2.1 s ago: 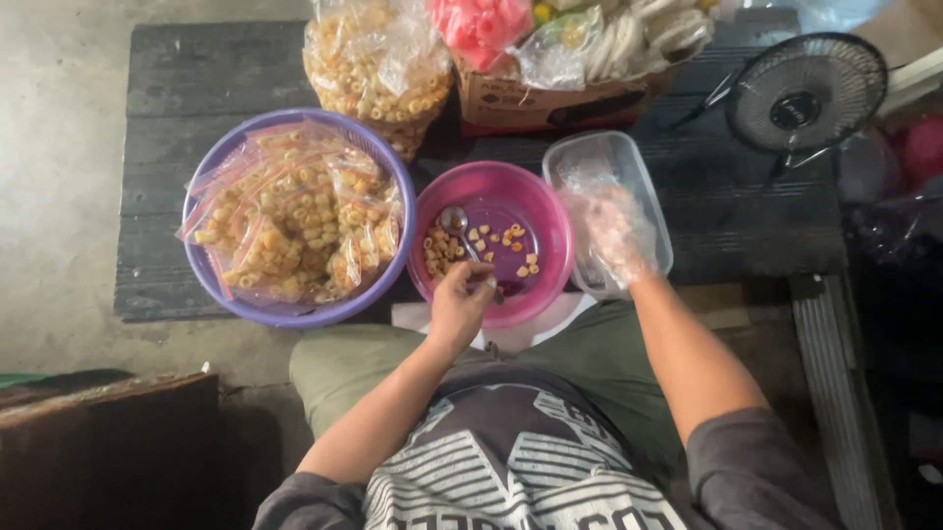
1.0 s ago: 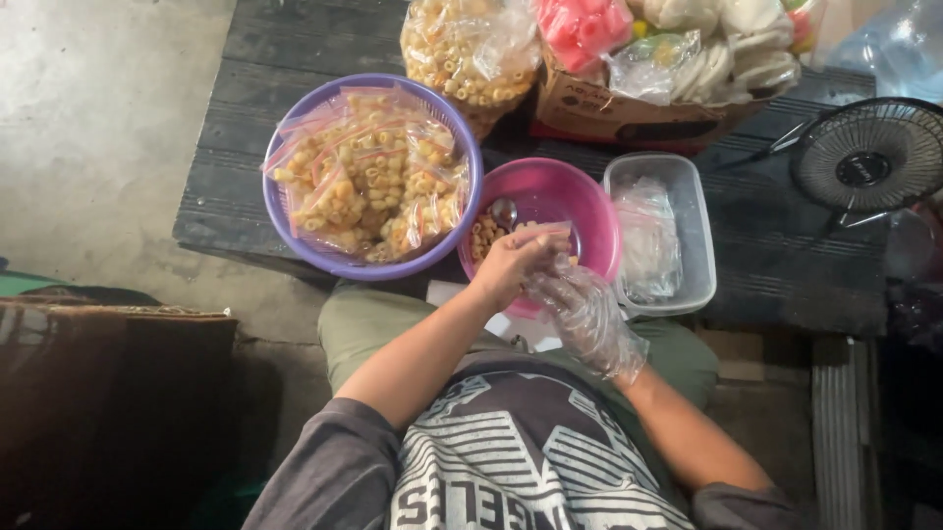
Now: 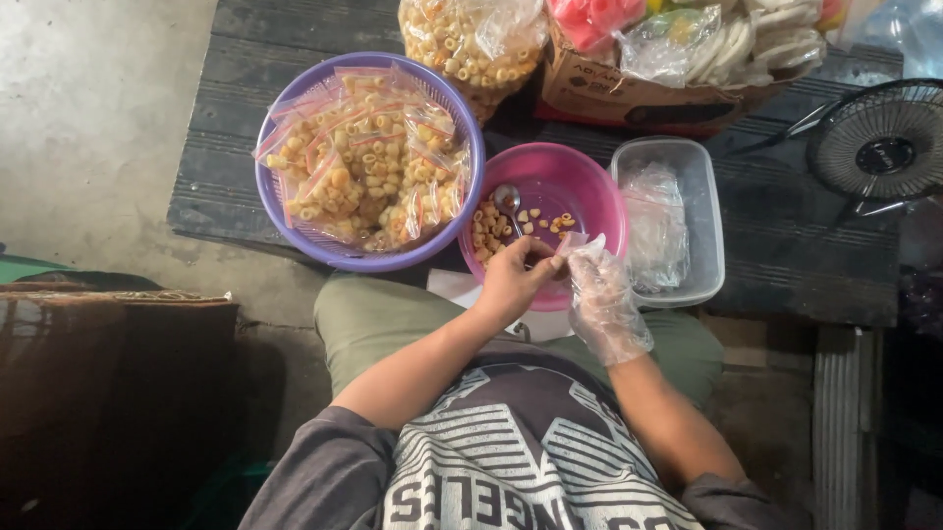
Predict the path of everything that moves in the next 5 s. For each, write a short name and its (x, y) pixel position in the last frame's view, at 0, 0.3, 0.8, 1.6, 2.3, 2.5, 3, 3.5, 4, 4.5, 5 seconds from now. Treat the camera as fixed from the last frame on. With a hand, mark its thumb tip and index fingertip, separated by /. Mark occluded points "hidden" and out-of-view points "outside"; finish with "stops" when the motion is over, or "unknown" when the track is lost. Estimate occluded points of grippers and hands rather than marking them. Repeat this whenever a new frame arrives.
small clear zip bag: (566, 253) (567, 257) (569, 258) (566, 258) (566, 258) (564, 258) (559, 261) (546, 271) (542, 261) (548, 274) (545, 281)
left hand: (563, 262)/(557, 255) (558, 260)/(559, 258) (564, 266)/(565, 262) (559, 268)/(561, 264) (556, 268)/(558, 262) (553, 267)/(557, 260) (545, 265)/(549, 263) (538, 265)/(532, 268) (540, 254)/(538, 250) (544, 281)/(549, 266) (529, 291)/(544, 265)
right hand: (564, 255)/(556, 265) (566, 254)/(555, 254) (570, 250)/(557, 256) (569, 251)/(559, 258) (566, 246)/(559, 256) (565, 245)/(559, 255) (557, 244)/(551, 255) (536, 273)/(536, 271) (543, 277)/(543, 283) (542, 268)/(539, 275) (560, 275)/(555, 274)

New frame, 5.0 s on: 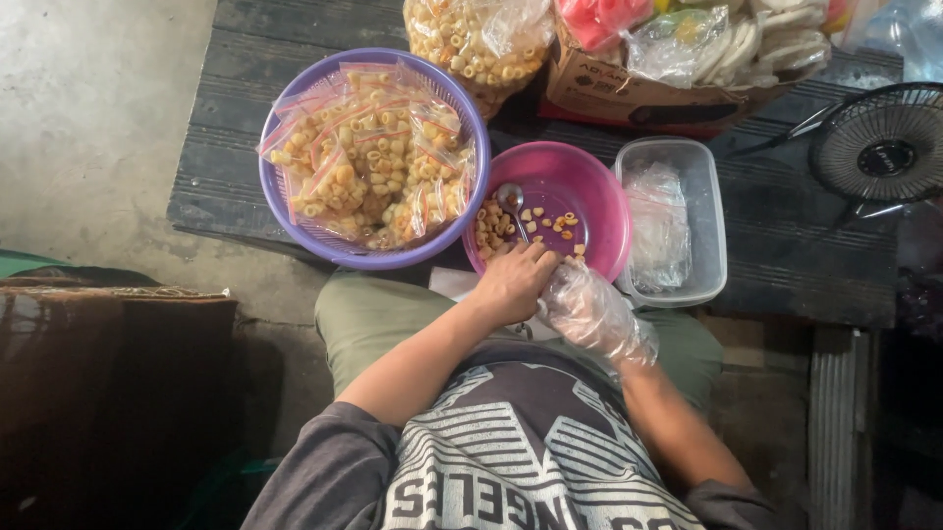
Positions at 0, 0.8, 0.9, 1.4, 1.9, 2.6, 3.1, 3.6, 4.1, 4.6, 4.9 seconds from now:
small clear zip bag: (551, 280) (492, 255) (492, 256) (492, 251) (494, 254) (494, 255) (498, 244) (505, 244) (527, 243) (524, 236) (516, 231)
metal spoon: (519, 219) (515, 216) (517, 216) (539, 207) (577, 202) (559, 220) (549, 231) (561, 223) (596, 229) (557, 240) (614, 217)
left hand: (535, 290)/(550, 264) (521, 270)/(497, 234) (521, 267)/(496, 233) (522, 262)/(499, 234) (522, 263)/(499, 234) (520, 263)/(500, 236) (522, 256)/(500, 220) (526, 260)/(503, 224) (537, 259)/(516, 223) (542, 249)/(519, 216) (538, 247)/(516, 208)
right hand: (566, 274)/(561, 273) (524, 244)/(521, 235) (521, 244)/(520, 234) (557, 230)/(549, 234) (600, 226)/(606, 214) (554, 179)/(553, 186) (572, 208)/(562, 213) (601, 198)/(593, 202) (642, 220)/(643, 211) (591, 246)/(584, 246) (665, 223)/(651, 223)

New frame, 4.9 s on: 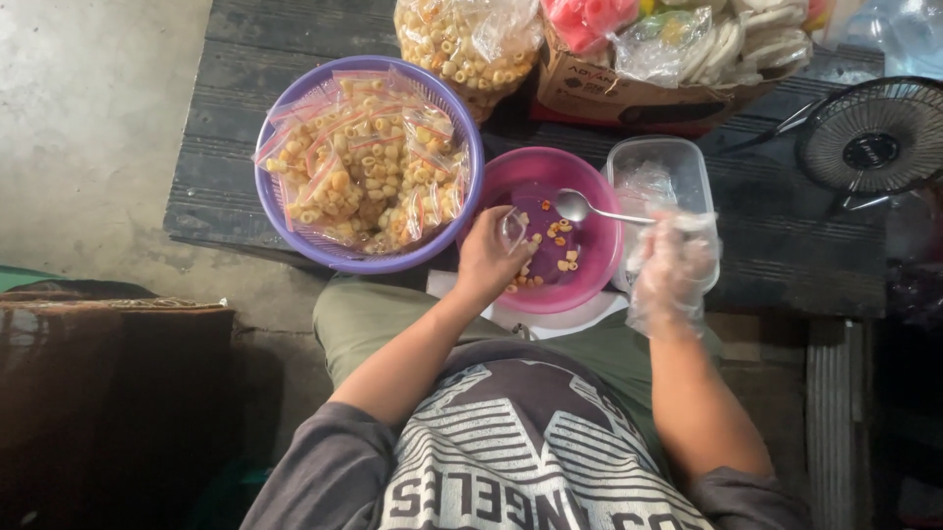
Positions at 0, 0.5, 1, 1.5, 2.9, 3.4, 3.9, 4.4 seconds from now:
small clear zip bag: (511, 233) (496, 251) (491, 244) (509, 247) (495, 247) (491, 249) (500, 241) (520, 243)
metal spoon: (607, 215) (556, 273) (546, 252) (585, 229) (560, 266) (546, 224) (565, 224) (583, 233)
left hand: (534, 247)/(510, 210) (518, 257)/(491, 223) (516, 246)/(482, 212) (529, 257)/(505, 226) (517, 253)/(489, 218) (518, 261)/(488, 222) (522, 255)/(498, 219) (534, 259)/(513, 221)
right hand: (657, 220)/(644, 221) (612, 268)/(590, 254) (575, 235)/(572, 238) (633, 217)/(630, 224) (588, 207)/(581, 228) (570, 213)/(569, 220) (607, 207)/(601, 214) (629, 211)/(626, 213)

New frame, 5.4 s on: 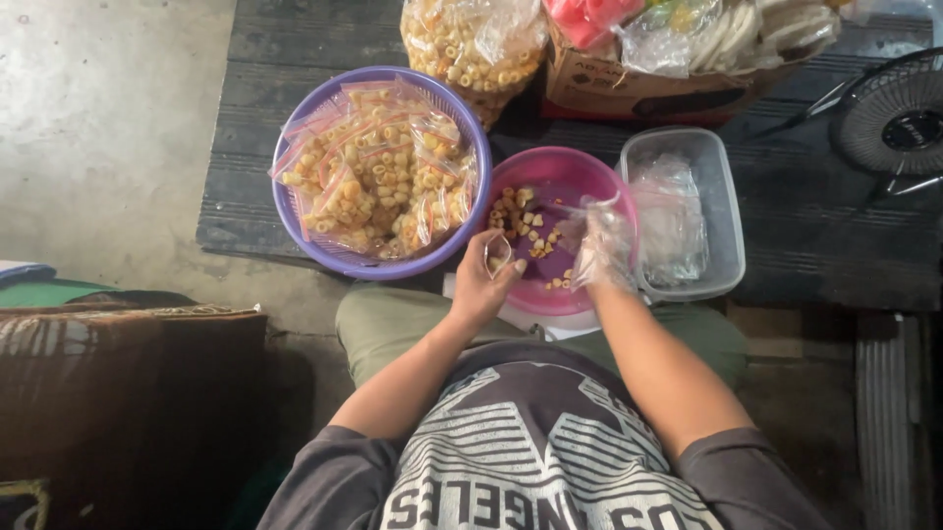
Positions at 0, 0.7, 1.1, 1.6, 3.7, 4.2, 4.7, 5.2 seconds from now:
small clear zip bag: (498, 256) (512, 246) (533, 242) (542, 251) (531, 239) (512, 248) (488, 251) (533, 244)
metal spoon: (560, 211) (580, 219) (609, 223) (564, 247) (613, 220) (555, 221) (547, 229) (607, 221)
left hand: (523, 264)/(498, 233) (538, 260)/(509, 224) (547, 260)/(524, 220) (557, 266)/(538, 225) (551, 256)/(528, 213) (497, 223)/(516, 205) (484, 241)/(480, 214) (542, 259)/(524, 215)
right hand: (586, 200)/(588, 207) (635, 199)/(620, 208) (672, 220)/(674, 213) (607, 213)/(610, 206) (664, 216)/(665, 213) (575, 235)/(572, 218) (584, 216)/(581, 217) (662, 206)/(661, 201)

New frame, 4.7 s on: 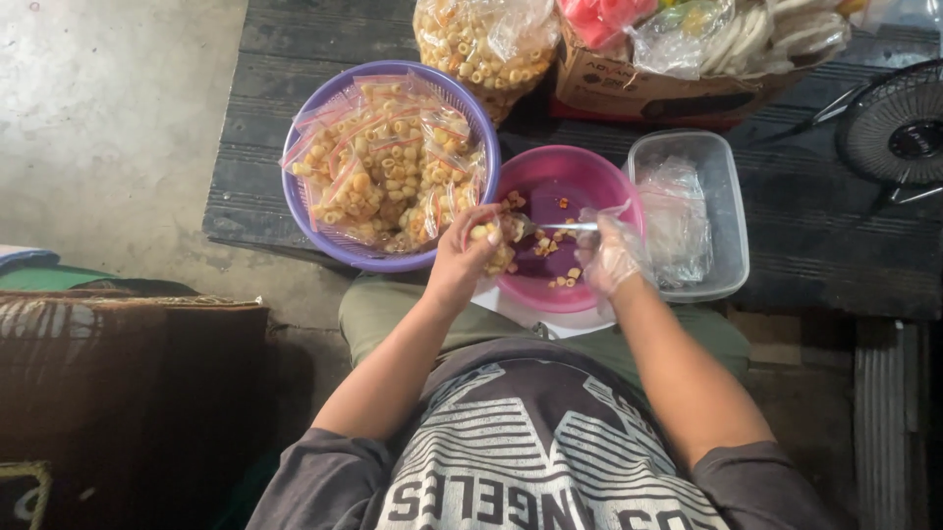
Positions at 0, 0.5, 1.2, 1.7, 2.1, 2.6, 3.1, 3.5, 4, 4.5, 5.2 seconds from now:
small clear zip bag: (494, 246) (538, 241) (530, 241) (545, 246) (555, 245) (550, 254) (560, 257) (570, 268) (514, 237) (351, 192) (362, 188)
metal spoon: (553, 227) (612, 219) (565, 233) (538, 242) stops
left hand: (490, 236)/(487, 210) (547, 256)/(530, 212) (546, 253)/(540, 216) (564, 267)/(557, 221) (558, 268)/(559, 240) (560, 275)/(556, 246) (565, 264)/(565, 240) (570, 267)/(566, 259) (499, 241)/(486, 237) (348, 195)/(343, 193) (363, 213)/(357, 206)
right hand: (590, 215)/(587, 216) (668, 206)/(668, 202) (548, 268)/(554, 264) (557, 245)/(560, 223) (573, 240)/(573, 234) (556, 256)/(557, 246) (562, 257)/(563, 254) (574, 247)/(574, 246) (603, 252)/(610, 224) (596, 250)/(600, 226) (537, 296)/(539, 273)

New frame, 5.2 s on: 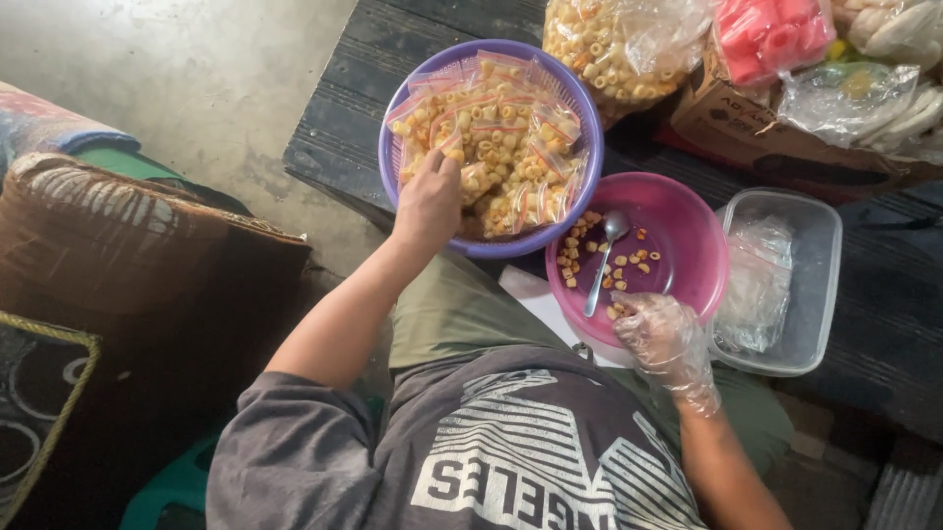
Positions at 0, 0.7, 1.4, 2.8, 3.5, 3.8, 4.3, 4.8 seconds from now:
small clear zip bag: hidden hidden hidden (754, 267) (764, 279) (770, 283) (777, 280) (731, 300)
left hand: (453, 189)/(449, 182) (492, 178)/(494, 177) (492, 191)/(485, 185) (464, 170)/(456, 146) (645, 325)/(679, 352) (594, 345)/(705, 444) (759, 341)/(823, 328) (716, 329)/(718, 245)
right hand: (603, 321)/(611, 299) (611, 320)/(614, 298) (616, 308)/(622, 292) (732, 284)/(737, 285) (784, 300)/(785, 303) (805, 301)/(806, 300) (822, 293)/(820, 298) (763, 268)/(763, 271)

